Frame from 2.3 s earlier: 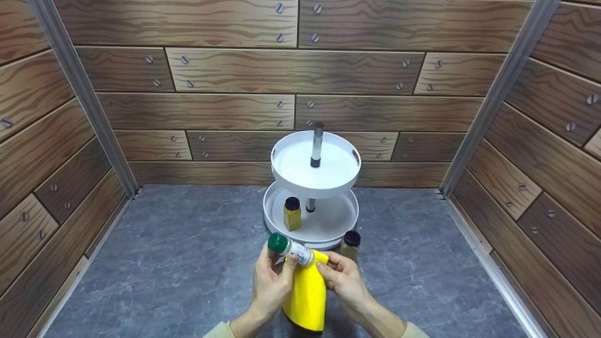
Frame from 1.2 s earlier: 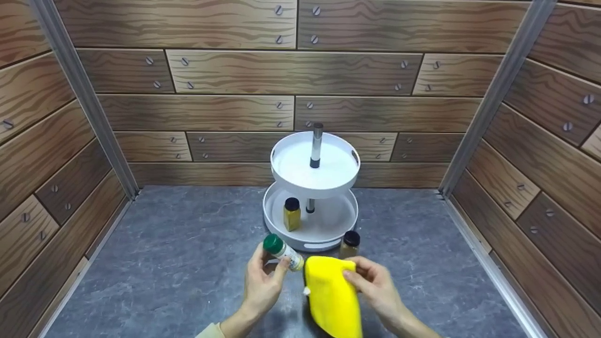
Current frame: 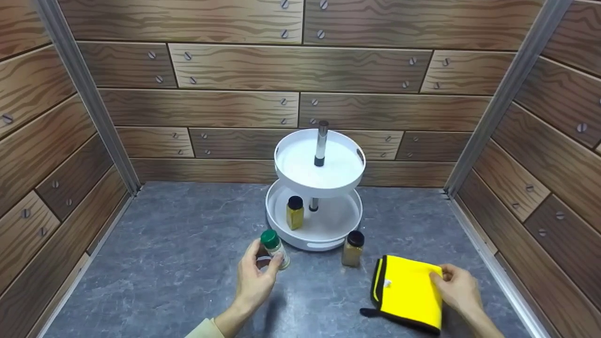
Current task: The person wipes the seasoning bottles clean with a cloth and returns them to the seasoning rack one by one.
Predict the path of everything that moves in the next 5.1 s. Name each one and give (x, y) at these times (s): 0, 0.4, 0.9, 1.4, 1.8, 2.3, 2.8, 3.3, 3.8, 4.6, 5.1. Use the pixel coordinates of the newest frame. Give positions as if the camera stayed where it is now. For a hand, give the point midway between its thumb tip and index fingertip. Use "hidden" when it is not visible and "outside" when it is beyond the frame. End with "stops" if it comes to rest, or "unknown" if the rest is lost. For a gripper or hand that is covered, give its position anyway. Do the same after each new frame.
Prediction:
green-capped white seasoning bottle: (275, 249) (273, 248) (277, 239) (287, 211) (295, 177) (303, 156) (311, 156) (311, 158) stops
left hand: (289, 248) (287, 248) (291, 240) (300, 214) (307, 182) (315, 162) (321, 165) (321, 167) (320, 167) (315, 190) (324, 225)
right hand: (438, 272) (443, 277) (420, 254) (372, 234) (349, 209) (341, 194) (336, 194) (336, 193) (339, 195) (364, 211) (378, 232)

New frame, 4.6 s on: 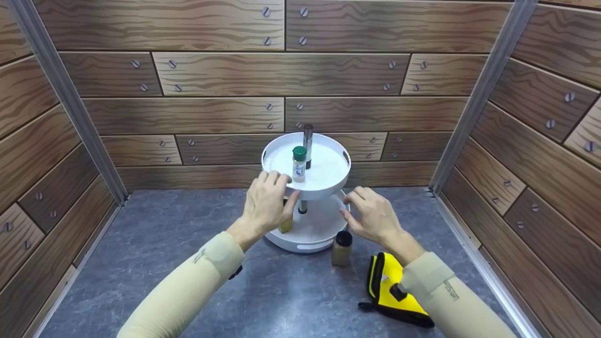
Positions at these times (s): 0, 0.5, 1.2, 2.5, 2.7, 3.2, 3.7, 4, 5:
yellow cloth with black trim: (393, 290) (393, 290) (393, 290) (400, 287) (399, 287) (399, 285) (391, 276) (376, 265) (355, 270)
black-capped brown seasoning bottle: (342, 249) (342, 249) (342, 249) (341, 247) (341, 247) (341, 249) (334, 257) (332, 261) (333, 271)
left hand: (303, 192) (313, 226) (332, 246) (346, 248) (347, 249) (348, 252) (344, 258) (342, 261) (344, 272)
right hand: (351, 211) (365, 231) (391, 252) (428, 275) (427, 274) (428, 269) (410, 252) (399, 244) (354, 253)

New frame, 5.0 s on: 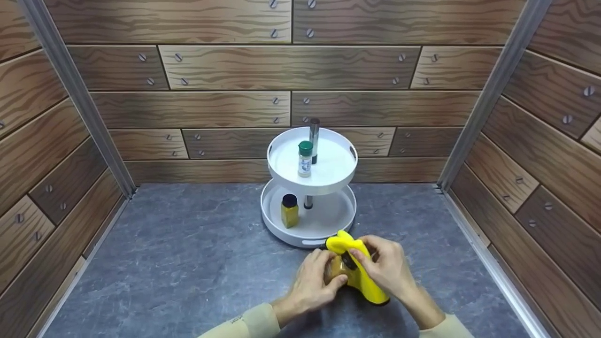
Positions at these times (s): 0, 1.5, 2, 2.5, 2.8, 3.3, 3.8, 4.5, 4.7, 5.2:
yellow cloth with black trim: (361, 269) (345, 274) (344, 276) (348, 276) (343, 273) (347, 275) (346, 266) (336, 277) (333, 282) (337, 270)
black-capped brown seasoning bottle: (338, 268) (327, 265) (325, 265) (329, 265) (324, 265) (321, 258) (323, 257) (318, 249) (317, 247) (321, 253)
left hand: (350, 269) (337, 264) (336, 263) (339, 264) (334, 264) (330, 259) (333, 255) (329, 247) (328, 245) (331, 249)
right hand: (359, 249) (350, 259) (349, 259) (350, 251) (347, 261) (356, 254) (355, 246) (341, 264) (341, 270) (345, 254)

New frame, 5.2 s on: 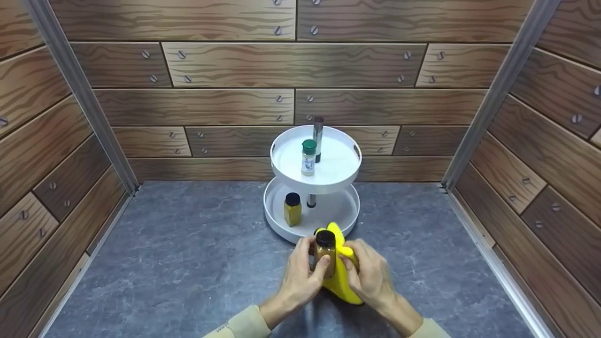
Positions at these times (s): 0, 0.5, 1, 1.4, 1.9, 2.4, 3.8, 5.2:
black-capped brown seasoning bottle: (324, 253) (322, 249) (322, 245) (326, 250) (321, 245) (310, 246) (296, 267) (296, 267)
left hand: (334, 249) (333, 247) (333, 242) (335, 246) (332, 242) (322, 241) (305, 269) (308, 268)
right hand: (349, 253) (346, 262) (345, 268) (347, 251) (342, 269) (350, 263) (362, 254) (359, 256)

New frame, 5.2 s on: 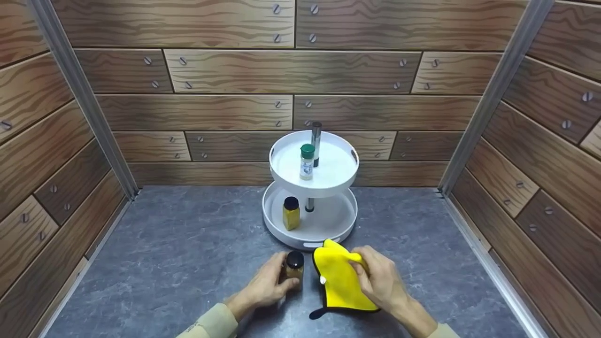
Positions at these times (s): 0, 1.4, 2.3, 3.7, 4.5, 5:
yellow cloth with black trim: (341, 278) (330, 271) (325, 286) (330, 282) (326, 285) (332, 280)
black-capped brown seasoning bottle: (294, 270) (312, 254) (309, 253) (314, 259) stops
left hand: (306, 271) (324, 254) (321, 252) (325, 258) (322, 253) (326, 256)
right hand: (357, 259) (335, 251) (332, 260) (338, 257) (335, 278) (337, 262)

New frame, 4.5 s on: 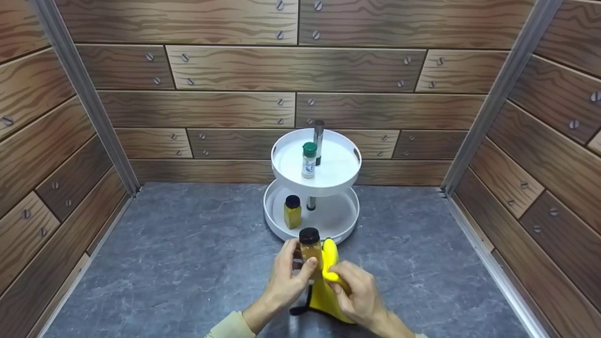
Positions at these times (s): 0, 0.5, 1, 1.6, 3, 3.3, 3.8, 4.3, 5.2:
yellow cloth with black trim: (327, 284) (333, 279) (338, 276) (342, 285) (350, 277) (350, 278) (347, 277) (346, 278) (340, 267)
black-capped brown seasoning bottle: (311, 253) (314, 256) (318, 261) (309, 253) (297, 267) (298, 268) (297, 268) (298, 269) (307, 260)
left hand: (323, 253) (328, 255) (331, 260) (321, 253) (307, 273) (309, 273) (311, 267) (313, 269) (319, 258)
right hand: (337, 277) (338, 262) (341, 260) (352, 263) (362, 255) (361, 256) (358, 256) (357, 257) (350, 247)

